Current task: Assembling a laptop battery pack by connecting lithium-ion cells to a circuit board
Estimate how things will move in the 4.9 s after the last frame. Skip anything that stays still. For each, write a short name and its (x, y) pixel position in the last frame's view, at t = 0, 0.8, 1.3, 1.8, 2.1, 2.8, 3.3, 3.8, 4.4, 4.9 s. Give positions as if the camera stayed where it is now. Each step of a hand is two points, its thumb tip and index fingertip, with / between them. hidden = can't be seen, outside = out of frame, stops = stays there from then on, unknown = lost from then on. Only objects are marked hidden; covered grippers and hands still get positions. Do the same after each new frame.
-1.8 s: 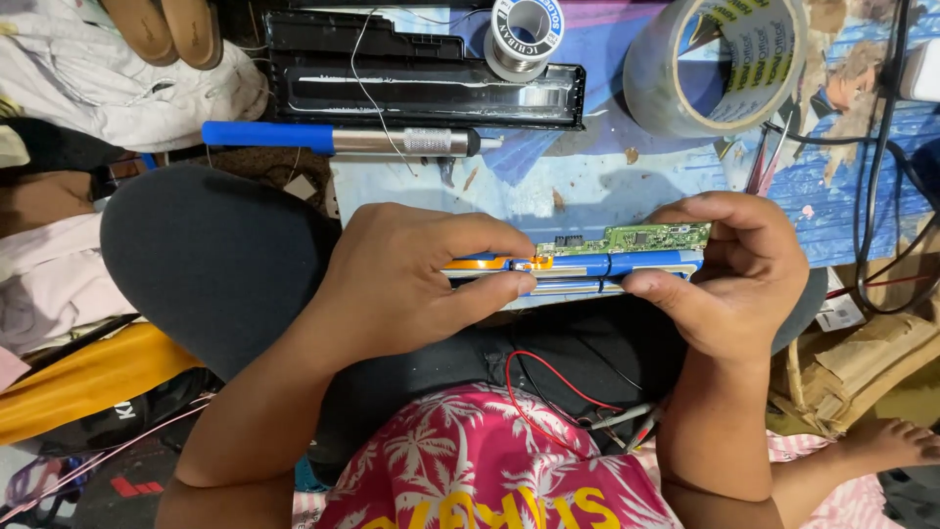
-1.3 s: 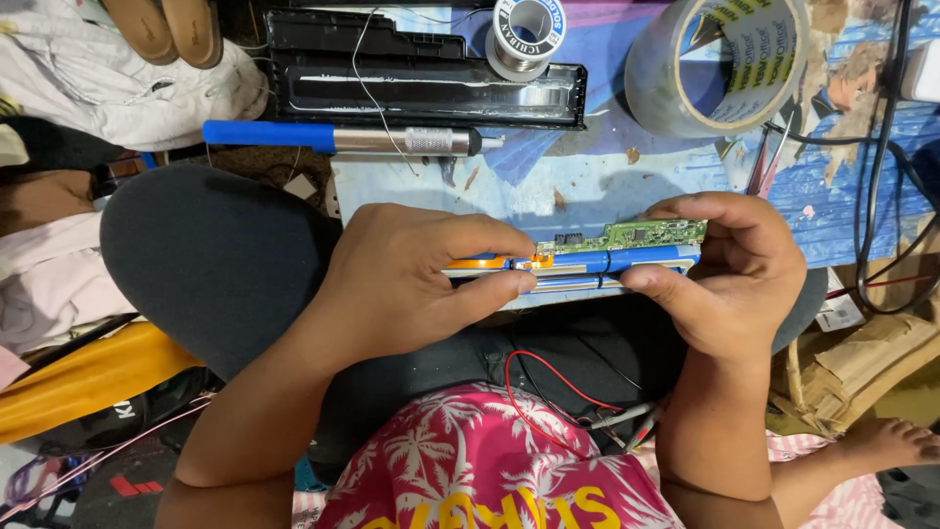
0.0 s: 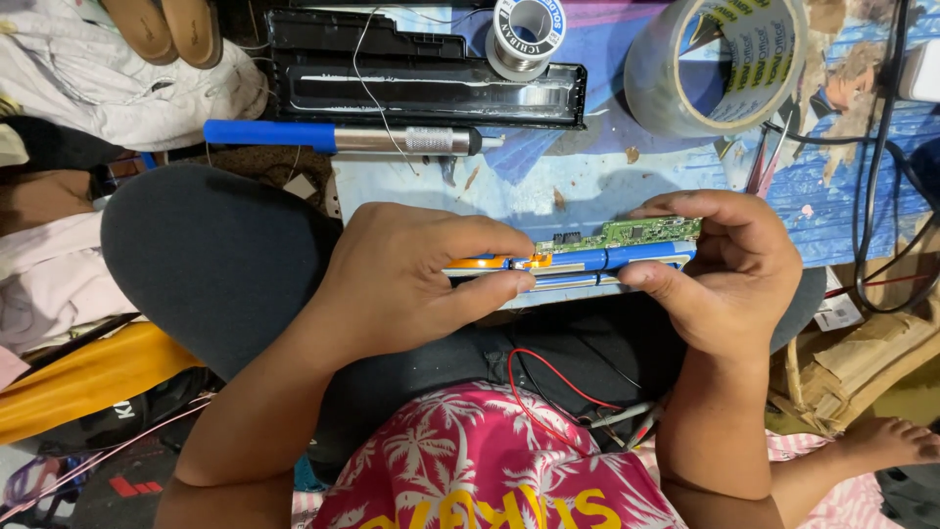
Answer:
blue battery cell pack with circuit board: (561, 266) (560, 265) (560, 267) (559, 267) (560, 267) (560, 268) (562, 257) (544, 230) (545, 234) (547, 238)
left hand: (523, 277)/(529, 258) (524, 277)/(530, 254) (521, 280)/(551, 236) (524, 278)/(549, 237) (522, 279)/(552, 235) (523, 277)/(550, 236) (535, 271)/(542, 254) (510, 252)/(521, 263) (517, 274)/(514, 251) (519, 261)/(511, 263)
right hand: (625, 273)/(682, 210) (625, 273)/(680, 210) (623, 279)/(680, 211) (622, 279)/(680, 211) (622, 279)/(682, 210) (622, 280)/(684, 209) (629, 272)/(690, 230) (640, 274)/(629, 274) (588, 276)/(620, 247) (578, 279)/(614, 218)

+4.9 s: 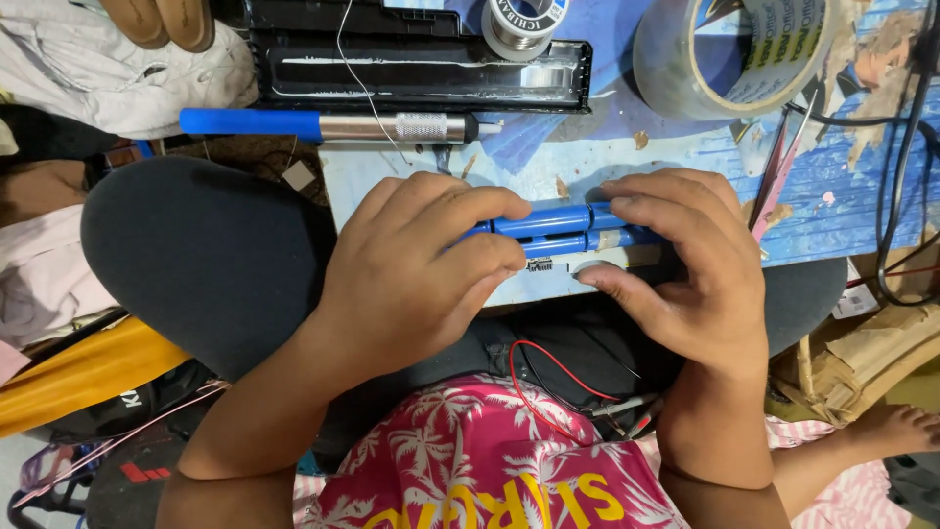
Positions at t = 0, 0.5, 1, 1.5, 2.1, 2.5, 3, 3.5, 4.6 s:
blue battery cell pack with circuit board: (546, 231) (548, 231) (551, 233) (554, 232) (571, 225) (602, 220) (602, 250) (609, 279) (610, 275)
left hand: (517, 256)/(508, 258) (517, 256)/(519, 253) (519, 255)/(529, 253) (520, 252)/(544, 244) (551, 253)/(560, 201) (609, 271)/(596, 216) (632, 326)/(598, 210) (653, 345)/(645, 278) (652, 347)/(627, 278)
right hand: (579, 274)/(618, 209) (585, 276)/(622, 208) (603, 250)/(630, 206) (611, 246)/(649, 206) (673, 264)/(738, 214) (691, 288)/(722, 233) (670, 286)/(711, 243) (685, 286)/(678, 260) (677, 273)/(670, 258)

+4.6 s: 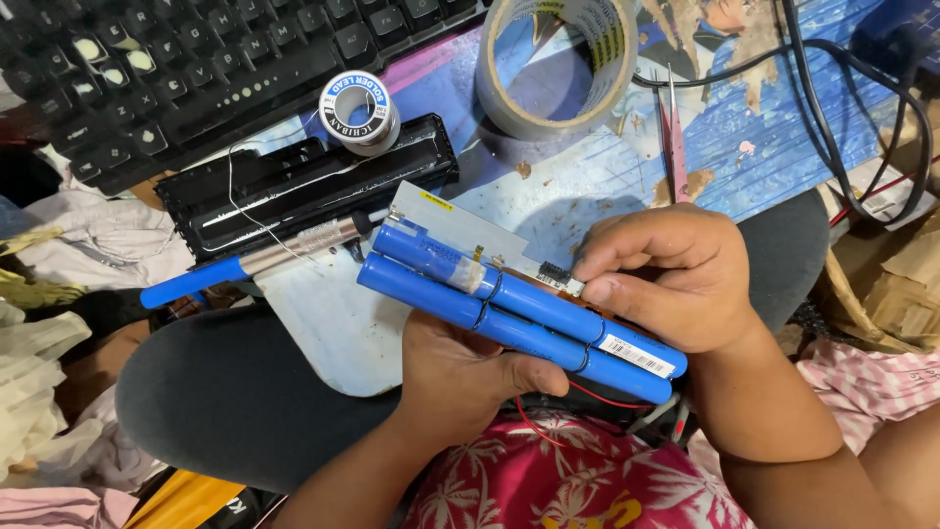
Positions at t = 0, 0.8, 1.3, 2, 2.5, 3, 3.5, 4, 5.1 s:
blue battery cell pack with circuit board: (523, 309) (522, 308) (525, 313) (527, 308) (520, 300) (524, 277) (546, 293) stops
left hand: (565, 373)/(539, 307) (567, 374)/(548, 295) (571, 381)/(554, 305) (561, 383)/(544, 326) (529, 366)/(505, 281) (528, 335)/(562, 249) (517, 334)/(563, 264) (520, 347)/(562, 281) (514, 365)/(567, 277)
right hand: (592, 284)/(584, 270) (589, 284)/(582, 270) (590, 285)/(580, 272) (589, 296)/(586, 281) (595, 310)/(594, 290) (632, 319)/(635, 168) (592, 315)/(632, 158) (590, 321)/(615, 159) (591, 317)/(614, 160)

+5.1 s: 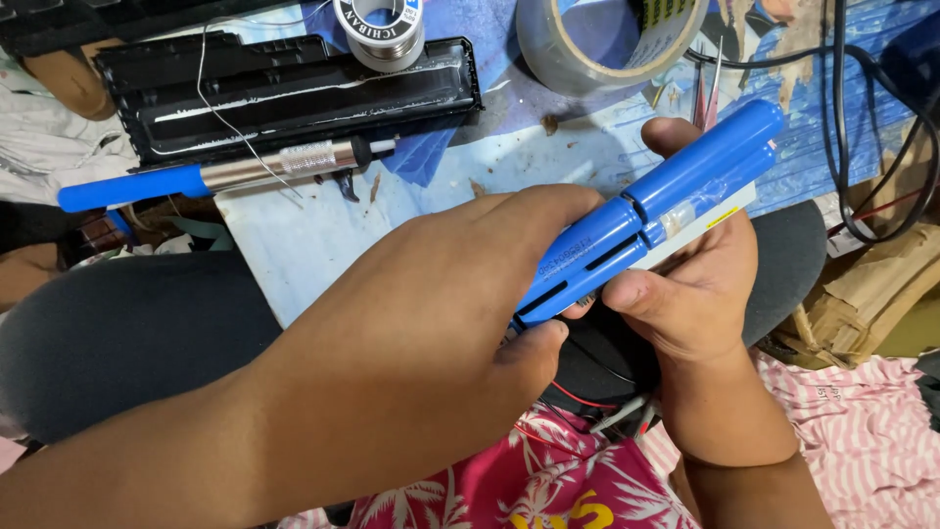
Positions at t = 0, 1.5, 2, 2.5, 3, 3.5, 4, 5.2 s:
blue battery cell pack with circuit board: (580, 262) (568, 263) (566, 259) (565, 259) (563, 254) stops
left hand: (542, 331)/(617, 240) (532, 325)/(610, 266) (527, 315)/(596, 284) (525, 316)/(602, 276) (516, 315)/(592, 235) (520, 312)/(596, 246) (520, 312)/(594, 242) (513, 314)/(586, 259)
right hand: (616, 292)/(654, 130) (608, 284)/(639, 129) (607, 287)/(636, 133) (605, 285)/(636, 132) (601, 281)/(637, 133) stops

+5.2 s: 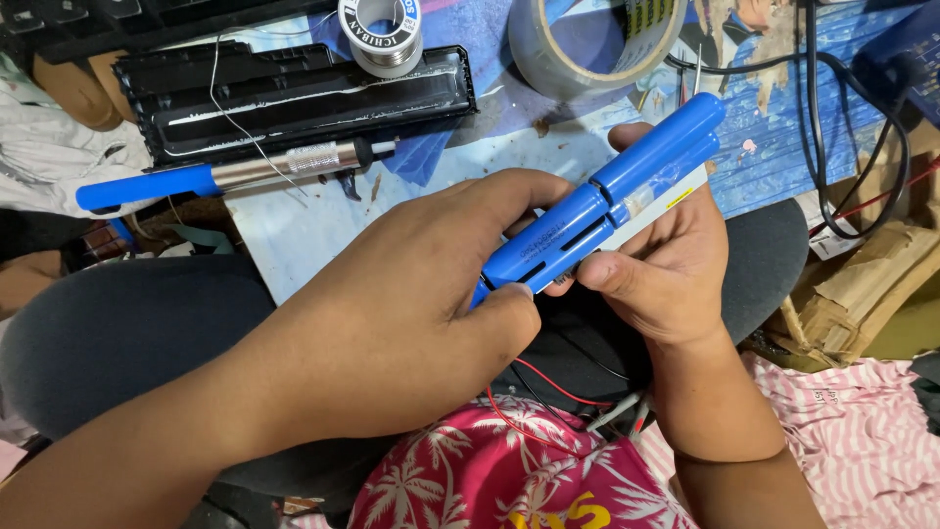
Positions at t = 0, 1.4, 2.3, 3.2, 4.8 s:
blue battery cell pack with circuit board: (551, 244) (550, 243) (547, 243) (547, 241) (496, 210)
left hand: (509, 299)/(577, 249) (509, 295)/(581, 241) (508, 297)/(578, 246) (509, 291)/(580, 233) (467, 273)/(517, 193)
right hand: (586, 273)/(621, 136) (585, 270)/(620, 135) (584, 272)/(619, 137) (588, 269)/(618, 137) outside/(937, 227)

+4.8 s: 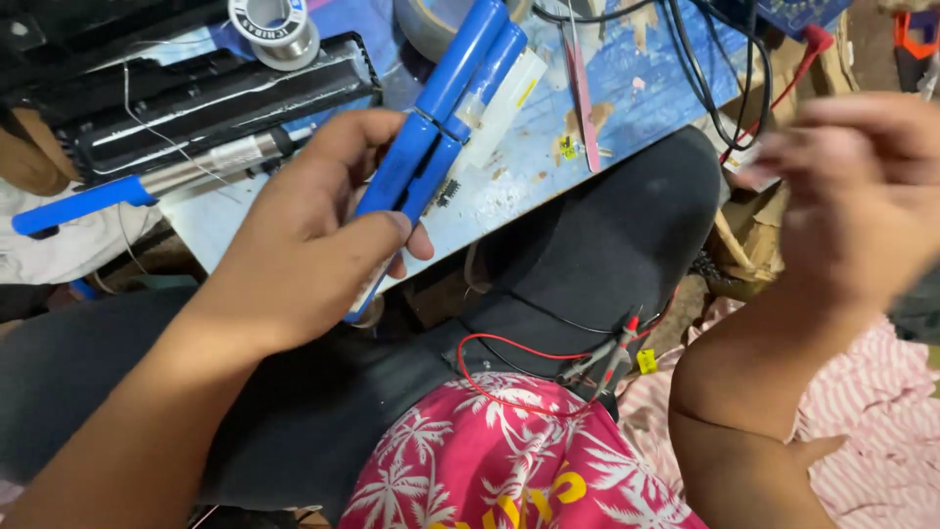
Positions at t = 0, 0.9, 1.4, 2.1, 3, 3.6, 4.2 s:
blue battery cell pack with circuit board: (414, 162) (404, 164) (412, 165) (425, 174) stops
pink tweezers: (582, 100) (656, 175) (586, 172) (525, 141) (512, 137) stops
left hand: (398, 222)/(432, 145) (409, 211)/(416, 141) (412, 212)/(421, 142) (421, 221)/(432, 156) stops
right hand: (819, 135)/(809, 117) (713, 210)/(654, 178) (660, 187)/(641, 170) (536, 149)/(572, 135) (522, 141)/(554, 129) (519, 136)/(551, 127) (518, 134)/(548, 128)

